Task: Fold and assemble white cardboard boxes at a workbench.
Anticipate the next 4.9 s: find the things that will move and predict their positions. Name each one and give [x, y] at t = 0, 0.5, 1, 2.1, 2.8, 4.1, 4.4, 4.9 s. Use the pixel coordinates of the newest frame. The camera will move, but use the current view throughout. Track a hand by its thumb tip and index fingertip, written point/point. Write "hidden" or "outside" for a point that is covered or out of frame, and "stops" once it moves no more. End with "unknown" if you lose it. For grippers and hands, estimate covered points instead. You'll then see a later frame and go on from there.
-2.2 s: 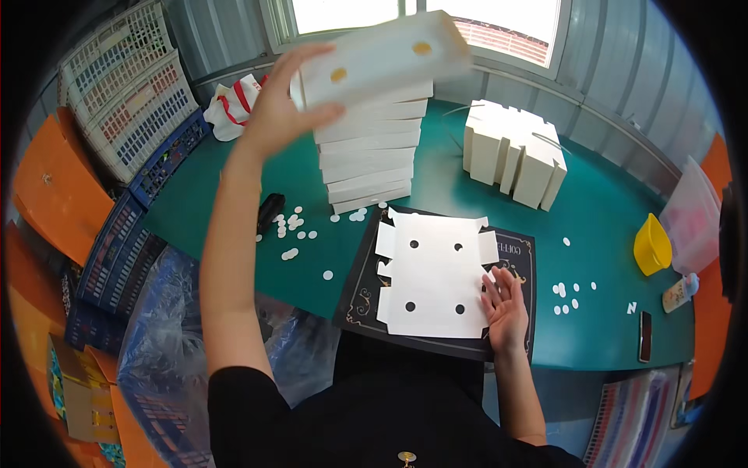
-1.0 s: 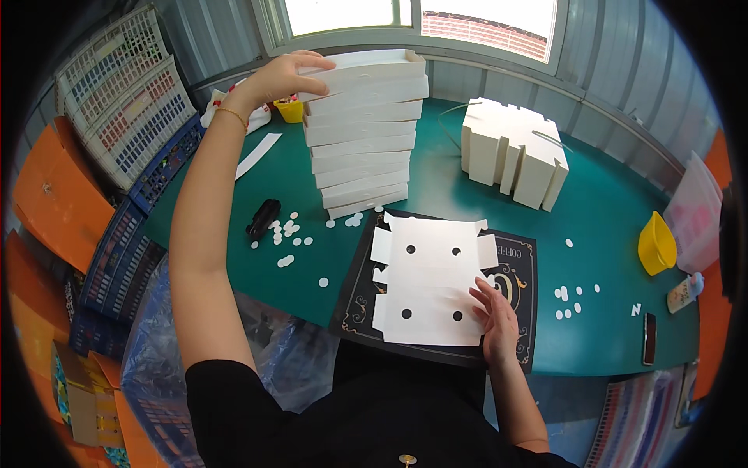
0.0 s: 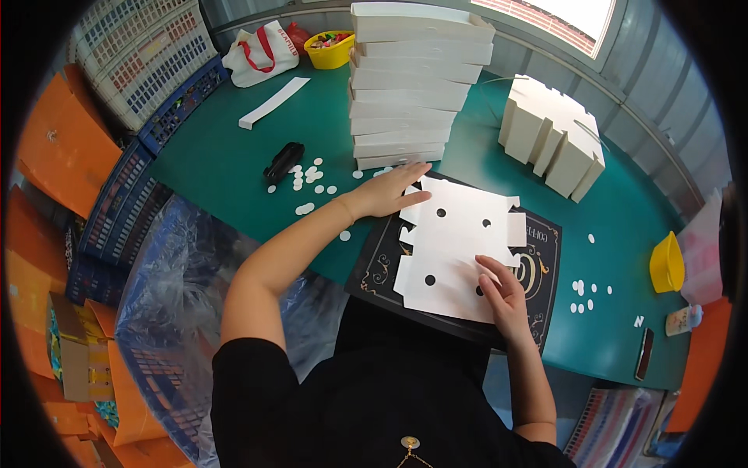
left hand: [426, 196]/[428, 165] [394, 185]/[396, 171] [398, 173]/[391, 173] [344, 198]/[331, 165] [342, 225]/[334, 203] [416, 318]/[420, 287] [413, 314]/[417, 288] [415, 319]/[415, 295]
right hand: [482, 279]/[479, 259] [478, 277]/[474, 263] [469, 279]/[470, 267] [466, 289]/[466, 277] [496, 274]/[498, 265] [468, 329]/[473, 309] stops

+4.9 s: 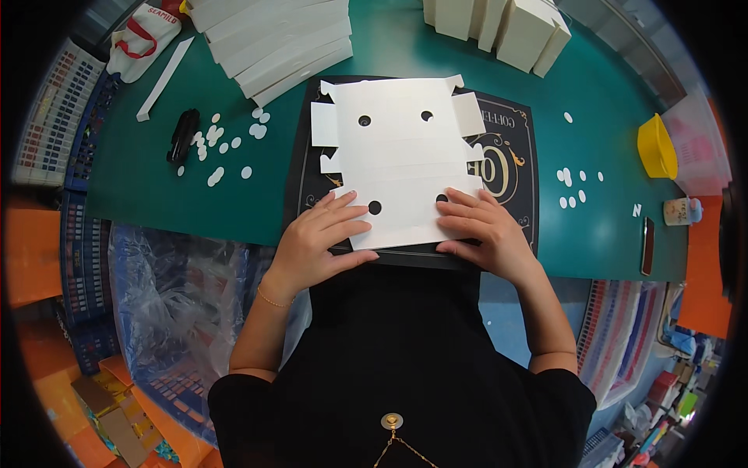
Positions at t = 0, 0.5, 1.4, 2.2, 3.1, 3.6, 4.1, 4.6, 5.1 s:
white die-cut cardboard box blank: [401, 160] [401, 160] [400, 159] [403, 153] [405, 150] [415, 165] [425, 168] [425, 102] [415, 186]
left hand: [373, 257]/[364, 230] [373, 256]/[361, 230] [368, 217]/[356, 217] [382, 211]/[371, 206] [378, 216]/[363, 202] [362, 243]/[364, 227] [356, 199]/[360, 161] [369, 83]/[370, 68] [369, 208]/[368, 195]
right hand: [445, 247]/[444, 226] [447, 250]/[445, 226] [446, 212]/[451, 211] [437, 214]/[442, 209] [441, 214]/[446, 206] [457, 255]/[461, 242] [503, 184]/[494, 168] [495, 110]/[483, 92] [475, 208]/[470, 199]

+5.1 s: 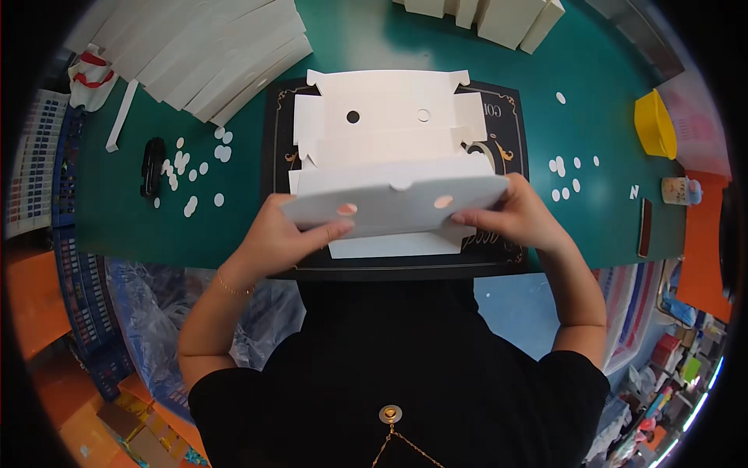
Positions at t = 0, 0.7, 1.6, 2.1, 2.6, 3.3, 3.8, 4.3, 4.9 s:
white die-cut cardboard box blank: [395, 197] [393, 196] [394, 202] [394, 224] [393, 223] [391, 211] [396, 211] [396, 222] [395, 245]
left hand: [346, 233]/[344, 216] [349, 221]/[344, 197] [350, 243]/[347, 226] [339, 262]/[363, 259] [333, 277]/[362, 256] [340, 288]/[367, 247] [359, 291]/[369, 244] [370, 296]/[373, 245] [373, 290]/[380, 266]
right hand: [460, 220]/[454, 207] [450, 207]/[446, 196] [447, 230]/[446, 218] [464, 251]/[446, 236] [477, 254]/[441, 239] [484, 222]/[441, 206] [408, 181]/[404, 121] [426, 213]/[406, 176] [416, 278]/[400, 242]

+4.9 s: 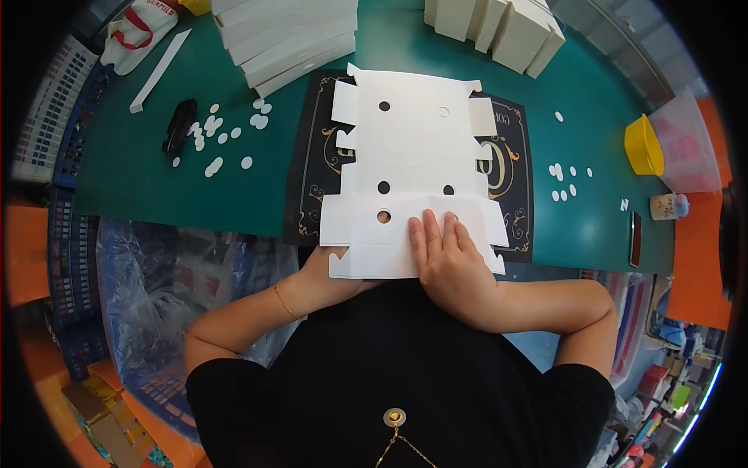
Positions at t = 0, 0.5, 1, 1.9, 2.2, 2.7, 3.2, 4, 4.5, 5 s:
white die-cut cardboard box blank: [411, 228] [418, 195] [414, 204] [411, 201] [408, 193] [410, 188] [408, 195] [407, 193] [411, 182] [401, 172]
left hand: [385, 273]/[396, 247] [379, 312]/[394, 215] [356, 161]/[366, 138] [346, 137]/[353, 134] [348, 116]/[358, 111] [371, 268]/[373, 233] [370, 286]/[377, 252] [368, 273]/[371, 255] [371, 212]/[365, 218] [394, 102]/[402, 75]
right hand: [432, 257]/[420, 219] [466, 140]/[455, 128] [450, 156]/[444, 143] [472, 149]/[464, 128] [476, 158]/[472, 139] [467, 265]/[470, 220] [451, 287]/[451, 260] [453, 270]/[455, 264] [455, 240]/[451, 227] [435, 161]/[431, 150]

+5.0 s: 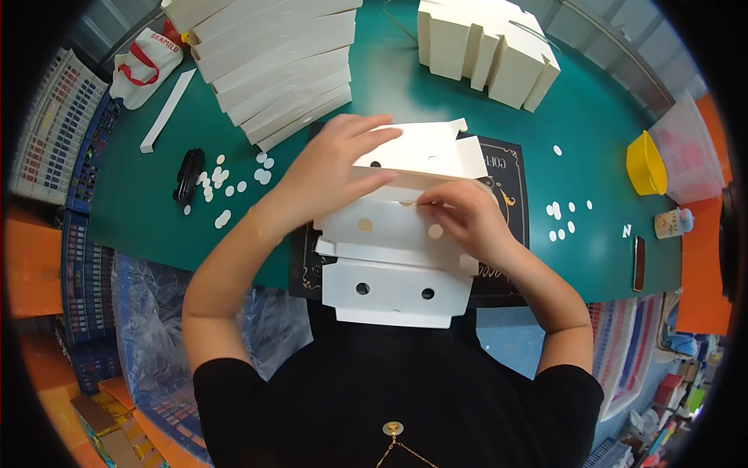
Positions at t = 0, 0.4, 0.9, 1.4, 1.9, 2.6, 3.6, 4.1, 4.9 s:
white die-cut cardboard box blank: [397, 225] [395, 232] [404, 226] [384, 211] [354, 203] [368, 193] [351, 254] [366, 238] [371, 243]
left hand: [387, 161]/[393, 132] [391, 196]/[395, 187] [393, 189]/[388, 170] [371, 170]/[362, 167] [348, 160]/[350, 157] [353, 153]/[355, 153] [331, 204]/[323, 199] [323, 220]/[314, 219] [329, 219]/[320, 218]
right hand: [430, 212]/[426, 202] [423, 212]/[421, 203] [427, 224]/[433, 203] [564, 211]/[569, 204] [559, 239]/[585, 224] [524, 210]/[551, 176] [635, 69]/[631, 70] [623, 26]/[620, 27] [633, 16]/[635, 18]

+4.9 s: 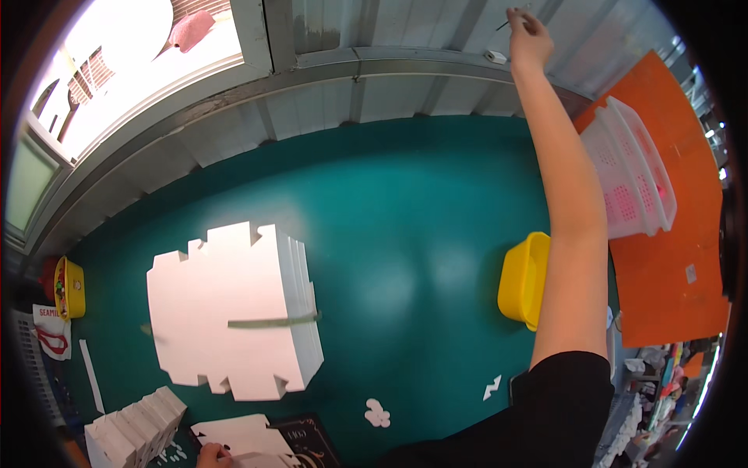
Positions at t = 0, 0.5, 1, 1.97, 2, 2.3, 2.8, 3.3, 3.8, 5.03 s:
thin metal blade tool: [504, 25] [399, 303] outside [235, 460] [235, 461] [234, 462] [234, 459] [276, 466] [333, 467] [333, 467]
left hand: [229, 456]/[224, 456] [220, 444]/[219, 442] [228, 442]/[224, 436] [232, 437]/[232, 427] [231, 437]/[231, 427] [231, 438]/[231, 429] [231, 445]/[231, 436] [228, 445]/[226, 436] [235, 447]/[234, 443] [235, 451]/[234, 452]
right hand: [511, 14]/[514, 15] [395, 296]/[392, 289] [312, 455]/[298, 443] [262, 452]/[244, 443] [262, 452]/[244, 444] [262, 453]/[243, 442] [266, 455]/[244, 440] [301, 450]/[286, 440] [297, 461]/[286, 457] outside

